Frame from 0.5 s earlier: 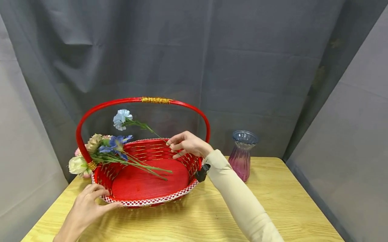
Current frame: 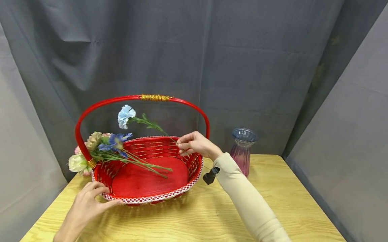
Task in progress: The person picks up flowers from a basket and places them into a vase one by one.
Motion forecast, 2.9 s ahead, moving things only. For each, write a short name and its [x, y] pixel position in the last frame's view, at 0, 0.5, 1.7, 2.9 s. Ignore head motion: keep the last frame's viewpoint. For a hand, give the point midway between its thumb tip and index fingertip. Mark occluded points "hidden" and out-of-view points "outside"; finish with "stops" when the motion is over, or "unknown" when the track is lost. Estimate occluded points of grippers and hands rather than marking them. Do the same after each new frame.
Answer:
light blue carnation: [126, 116] [139, 117] [187, 77] [193, 63]
right hand: [184, 146] [193, 147] [221, 128] [231, 106]

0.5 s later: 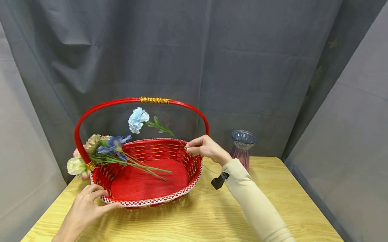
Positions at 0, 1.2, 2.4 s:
light blue carnation: [138, 120] [187, 80] [192, 66]
right hand: [192, 150] [220, 130] [230, 108]

